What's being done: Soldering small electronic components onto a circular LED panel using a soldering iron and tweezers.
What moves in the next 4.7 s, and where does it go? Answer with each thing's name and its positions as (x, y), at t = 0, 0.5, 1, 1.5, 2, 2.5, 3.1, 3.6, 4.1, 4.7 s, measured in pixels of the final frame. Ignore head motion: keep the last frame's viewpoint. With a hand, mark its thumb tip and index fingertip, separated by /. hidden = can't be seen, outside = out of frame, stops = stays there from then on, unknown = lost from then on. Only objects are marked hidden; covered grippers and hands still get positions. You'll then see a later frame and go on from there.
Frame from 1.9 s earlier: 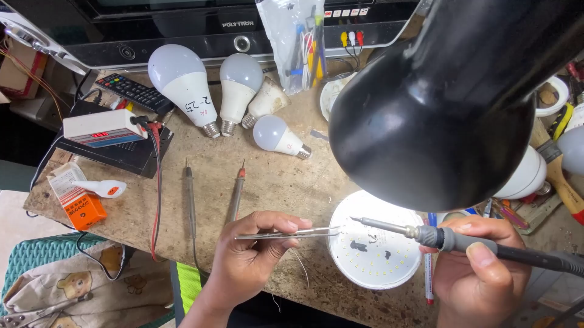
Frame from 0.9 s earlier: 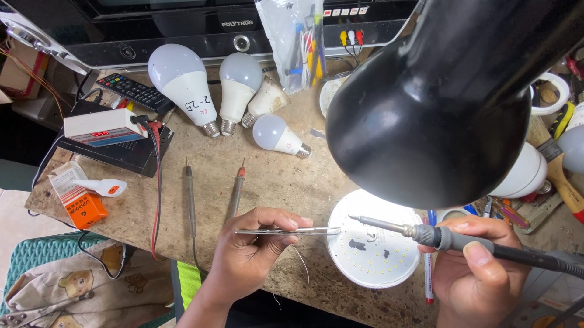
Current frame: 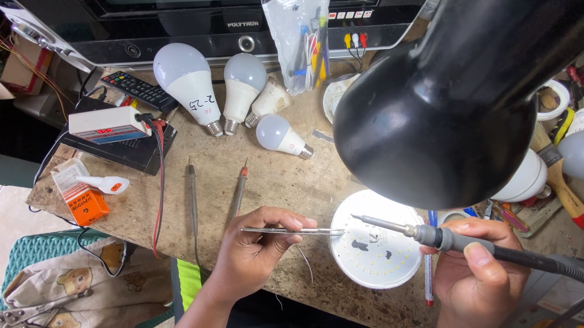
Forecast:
gray soldering iron: (455, 241) (455, 241) (456, 240) (468, 237) (466, 232) (462, 240) (457, 255) (454, 252) (452, 257) (451, 264)
metal tweezers: (291, 231) (290, 228) (288, 227) (266, 224) (290, 208) stops
thin solder wire: (306, 261) (306, 261) (306, 261) (306, 261) (306, 261) (285, 287) (289, 224) (277, 222) (276, 225) (273, 226)
left hand: (302, 236)/(295, 229) (300, 231)/(295, 226) (299, 231)/(292, 224) (271, 231)/(271, 222) (299, 226)/(286, 229) (283, 256)/(269, 275) (311, 245)/(299, 240) (313, 249)/(310, 241) stops
right hand: (473, 257)/(458, 234) (472, 258)/(461, 237) (474, 257)/(462, 234) (491, 254)/(477, 230) (487, 247)/(477, 223) (473, 251)/(468, 230) (466, 262)/(463, 243) (465, 257)/(460, 240) (462, 264)/(462, 246) (462, 275)/(463, 256)

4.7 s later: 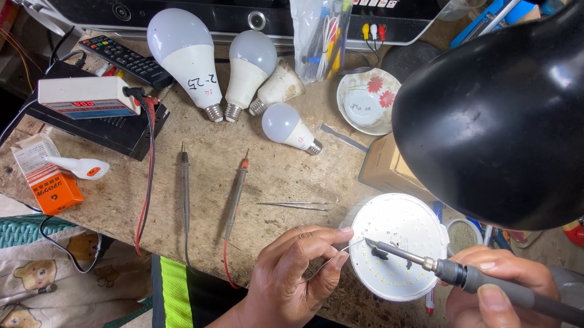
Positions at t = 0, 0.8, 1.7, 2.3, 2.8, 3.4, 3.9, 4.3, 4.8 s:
gray soldering iron: (477, 280) (476, 278) (476, 276) (487, 288) (477, 282) (476, 281) (488, 287) (503, 319) outside
thin solder wire: (343, 249) (338, 249) (337, 248) (338, 249) (339, 249) (338, 248) (338, 250) (359, 274) (369, 293)
left hand: (341, 260)/(335, 253) (340, 261)/(334, 252) (339, 258)/(334, 252) (340, 258)/(331, 253) (341, 259)/(334, 254) (341, 258)/(334, 252) (339, 259)/(332, 253) (339, 275)/(332, 269) (343, 281)/(336, 277)
right hand: (491, 292)/(491, 271) (488, 291)/(488, 268) (488, 290)/(487, 267) (502, 300)/(505, 278) (489, 293)/(493, 272) (490, 294)/(493, 270) (503, 299)/(506, 277) outside/(521, 309) outside/(487, 319)

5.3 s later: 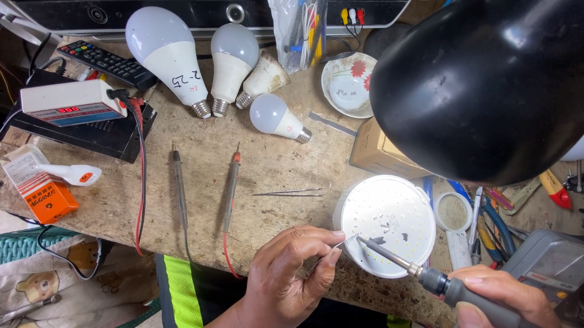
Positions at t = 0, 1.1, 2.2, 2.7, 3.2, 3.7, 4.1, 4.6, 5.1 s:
gray soldering iron: (456, 292) (457, 288) (459, 288) (460, 286) (460, 271) (461, 251) (461, 251) (460, 249) (467, 247)
right hand: (461, 305)/(474, 273) (461, 300)/(476, 269) (465, 301)/(477, 270) (466, 300)/(475, 268) (470, 281)/(472, 257) (471, 266)/(467, 239) (471, 264)/(467, 237) (473, 263)/(465, 234) (481, 263)/(475, 234)

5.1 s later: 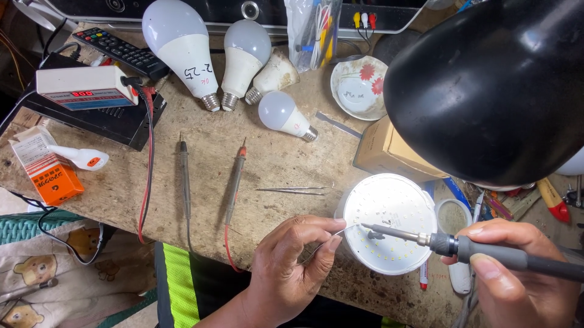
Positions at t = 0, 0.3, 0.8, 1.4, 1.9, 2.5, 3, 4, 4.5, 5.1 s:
gray soldering iron: (468, 249) (463, 246) (463, 232) (462, 229) (463, 228) (462, 229) (465, 238) (460, 292) (445, 296) (445, 297)
thin solder wire: (339, 232) (337, 234) (339, 233) (338, 233) (338, 233) (339, 234) (337, 232) (324, 188) (318, 193) (318, 200)
left hand: (336, 242)/(328, 240) (336, 243)/(330, 241) (338, 243)/(331, 239) (337, 242)/(331, 240) (337, 242)/(331, 239) (338, 243)/(333, 239) (335, 242)/(327, 240) (328, 208)/(331, 203) (340, 219)/(346, 189) (350, 241)/(345, 188)
right hand: (481, 264)/(476, 236) (476, 261)/(469, 233) (477, 240)/(464, 217) (475, 235)/(462, 215) (476, 234)/(465, 212) (477, 236)/(462, 214) (476, 248)/(467, 226) (455, 322)/(475, 274) outside/(446, 291) outside/(447, 295)

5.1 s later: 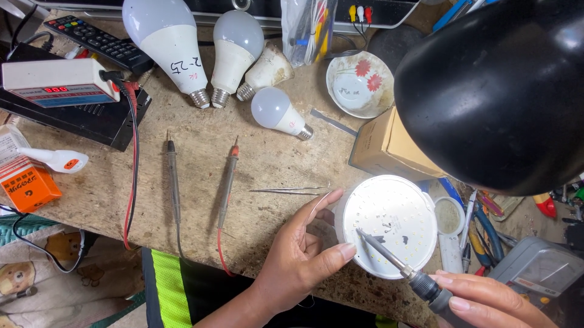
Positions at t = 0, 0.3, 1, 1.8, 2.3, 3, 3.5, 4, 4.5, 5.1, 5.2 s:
gray soldering iron: (443, 302) (443, 302) (443, 304) (444, 299) (442, 301) (443, 297) (440, 301) (447, 299) (447, 297) (457, 298) (454, 296)
right hand: outside/(446, 300) outside/(446, 298) outside/(447, 301) outside/(444, 294) outside/(443, 302) outside/(443, 294) outside/(440, 302) outside/(448, 299) outside/(450, 299) outside/(462, 301) outside/(456, 297)

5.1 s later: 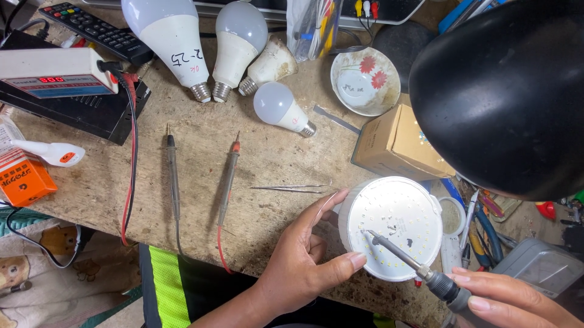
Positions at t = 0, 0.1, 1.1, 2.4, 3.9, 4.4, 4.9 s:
gray soldering iron: (461, 300) (458, 298) (456, 298) (468, 280) (472, 281) (477, 269) (507, 280)
right hand: outside/(466, 303) outside/(460, 299) outside/(459, 300) (470, 311)/(470, 276) (466, 305)/(472, 270) (489, 295)/(483, 254) (521, 297)/(517, 269)

